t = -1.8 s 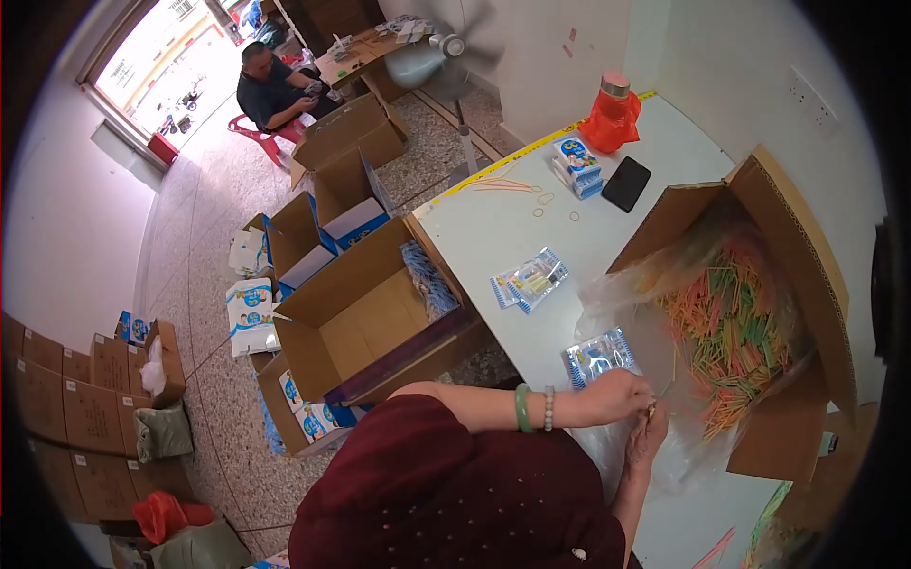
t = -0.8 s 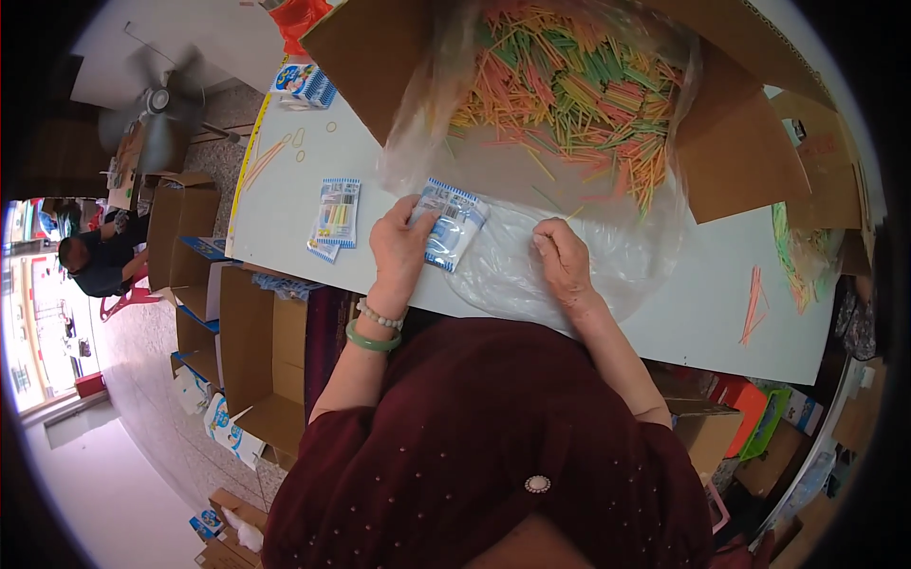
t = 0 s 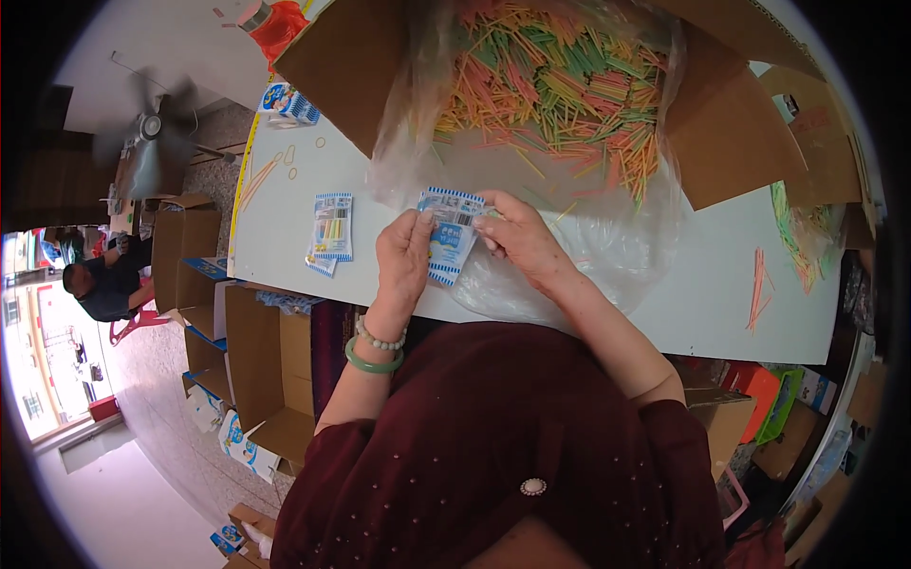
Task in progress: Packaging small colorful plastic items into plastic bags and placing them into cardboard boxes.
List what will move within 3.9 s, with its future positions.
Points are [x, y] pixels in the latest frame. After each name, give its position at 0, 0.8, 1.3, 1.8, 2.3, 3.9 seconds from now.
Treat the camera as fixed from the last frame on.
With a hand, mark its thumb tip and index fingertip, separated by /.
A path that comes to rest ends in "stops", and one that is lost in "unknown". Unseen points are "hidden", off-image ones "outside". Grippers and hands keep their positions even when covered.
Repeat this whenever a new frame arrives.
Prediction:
blue and clear plastic packet: [450, 236] [481, 256] [510, 248] [508, 251] [519, 240] [553, 265]
left hand: [424, 214]/[429, 233] [476, 230]/[475, 237] [504, 241]/[499, 244] [510, 246]/[498, 252] [511, 244]/[496, 252] [543, 271]/[528, 277]
right hand: [478, 224]/[471, 218] [502, 229]/[503, 226] [522, 246]/[525, 231] [524, 246]/[526, 244] [525, 242]/[529, 245] [597, 205]/[585, 205]

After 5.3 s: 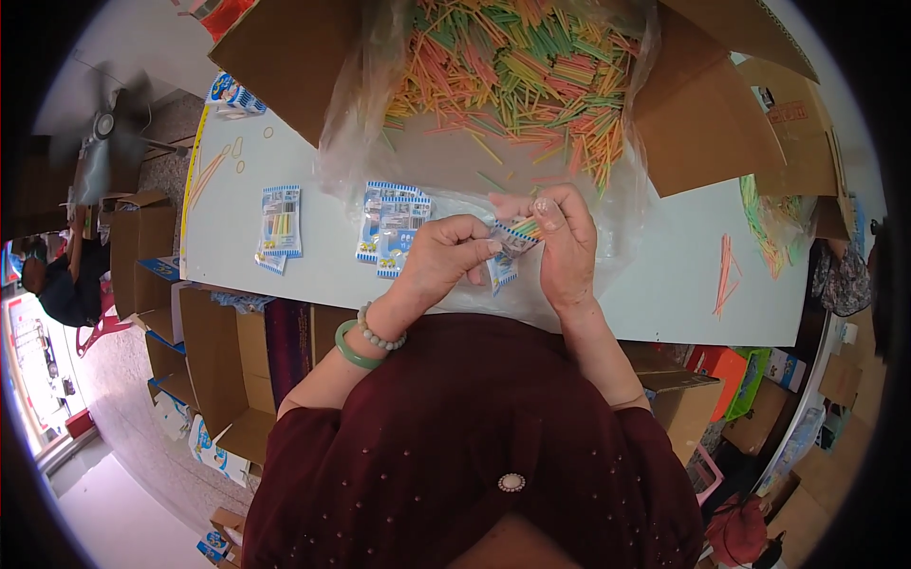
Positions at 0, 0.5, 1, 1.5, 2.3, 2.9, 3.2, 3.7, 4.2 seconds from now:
blue and clear plastic packet: [507, 249] [491, 216] [487, 225] [427, 253] [298, 230] [294, 243] stops
small bunch of colorful sticks: [525, 229] [511, 202] [493, 216] hidden hidden [293, 249] stops
left hand: [498, 247]/[495, 252] [483, 212]/[493, 207] [479, 232]/[486, 217] [429, 260]/[429, 257] [296, 215]/[286, 189] [501, 273]/[509, 263] [501, 277]/[500, 274] stops
right hand: [543, 199]/[531, 211] [543, 209]/[531, 176] [507, 237]/[502, 226] [430, 259]/[442, 247] [543, 168]/[536, 136] [544, 131]/[543, 119] [555, 129]/[554, 119] [488, 141]/[497, 118] [514, 128]/[517, 121]

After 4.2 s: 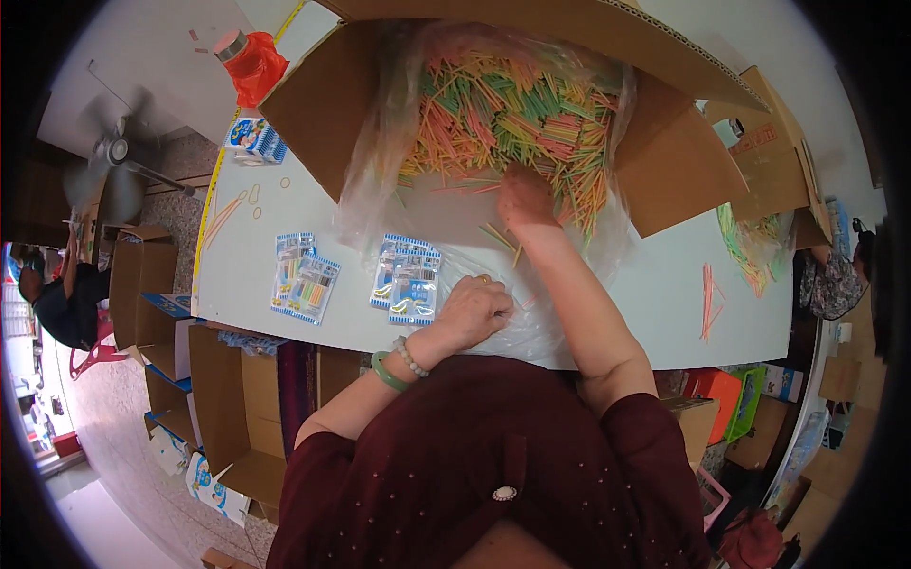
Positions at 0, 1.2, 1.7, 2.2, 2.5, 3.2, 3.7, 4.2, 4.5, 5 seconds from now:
small bunch of colorful sticks: hidden [521, 238] [526, 231] [488, 231] [512, 203] [513, 229] [519, 235] [517, 248] [531, 239] [522, 233]
left hand: [503, 321]/[502, 316] [512, 272]/[500, 227] [484, 291]/[490, 278] [486, 294]/[488, 285] [486, 292]/[486, 277] [511, 238]/[500, 203] [507, 239]/[508, 223] [507, 249]/[511, 233] [497, 245]/[497, 226] [401, 269]/[371, 255]
right hand: [509, 184]/[512, 178] [485, 261]/[482, 254] [531, 231]/[534, 220] [496, 241]/[507, 234] [520, 216]/[525, 216] [496, 238]/[496, 228] [505, 240]/[500, 228] [503, 242]/[507, 229] [510, 238]/[514, 233] [515, 236]/[513, 228]

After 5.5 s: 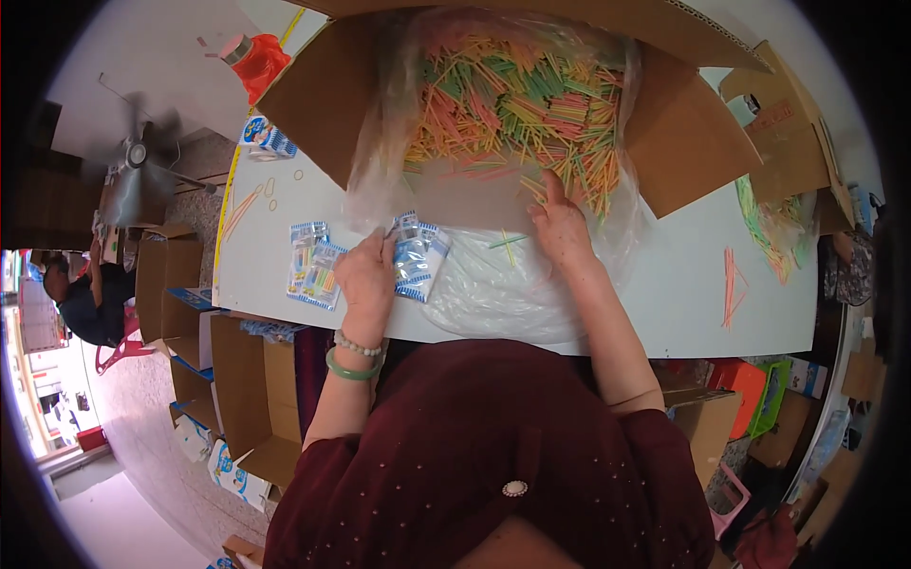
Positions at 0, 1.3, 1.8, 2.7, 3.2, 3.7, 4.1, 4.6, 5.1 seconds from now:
blue and clear plastic packet: [408, 253] [484, 253] [506, 271] [490, 250] [479, 244] [481, 256] [464, 258] [416, 291] [333, 290]
small bunch of colorful sticks: [537, 195] [544, 230] [534, 215] [512, 229] [498, 234] [481, 252] [466, 262] [392, 279] [337, 293]
left hand: [387, 242]/[380, 237] [481, 254]/[468, 261] [506, 269]/[487, 277] [491, 235]/[506, 229] [476, 237]/[493, 223] [473, 269]/[478, 238] [462, 262]/[466, 236] [411, 285]/[414, 277] [337, 275]/[315, 263]
right hand: [536, 214]/[545, 180] [547, 193]/[538, 198] [554, 183]/[545, 189] [536, 211]/[508, 208] [502, 248]/[499, 234] [502, 250]/[511, 253] [489, 258]/[490, 257] [440, 309]/[434, 301] [461, 306]/[455, 299]

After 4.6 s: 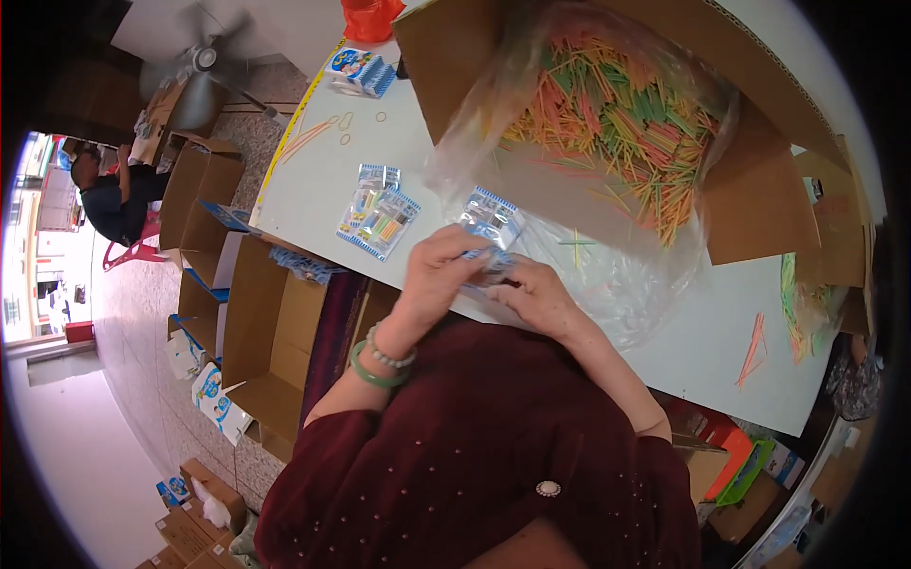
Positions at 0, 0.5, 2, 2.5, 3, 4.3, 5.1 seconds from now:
blue and clear plastic packet: [487, 265] [392, 241] [411, 219] stops
small bunch of colorful sticks: [461, 247] [394, 245] [412, 226] stops
left hand: [481, 258]/[484, 251] [395, 228]/[377, 210] [374, 204]/[350, 189] [441, 236]/[442, 213] [556, 305]/[570, 290] [583, 230]/[591, 193] [586, 265]/[599, 233]
right hand: [498, 290]/[492, 280] [516, 292]/[511, 284] [568, 264]/[566, 255] [646, 242]/[645, 237] [667, 214]/[664, 199] [592, 215]/[592, 206] [572, 247]/[578, 227]

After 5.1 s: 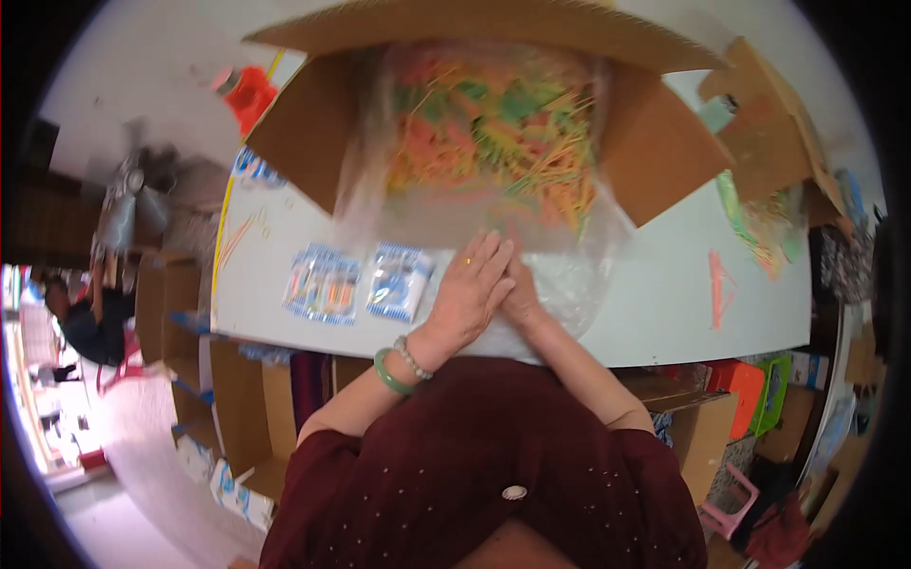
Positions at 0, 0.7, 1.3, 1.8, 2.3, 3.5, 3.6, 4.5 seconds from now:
blue and clear plastic packet: [399, 282] [394, 283] [379, 270] [445, 285] [459, 268] [462, 285] [464, 284] [479, 300]
small bunch of colorful sticks: [494, 229] [488, 236] [515, 243] [500, 262] [492, 259] [510, 277] [509, 278] [494, 263]
left hand: [496, 278]/[497, 244] [383, 267]/[367, 260] [361, 266]/[359, 257] [424, 261]/[426, 258] [397, 257]/[386, 249] [465, 267]/[463, 269] [465, 268]/[463, 267] [486, 289]/[472, 295]
right hand: [484, 264]/[485, 243] [487, 232]/[492, 221] [509, 243]/[511, 238] [495, 254]/[494, 247] [474, 266]/[476, 267] [510, 261]/[511, 254] [509, 261]/[510, 254] [501, 236]/[495, 230]

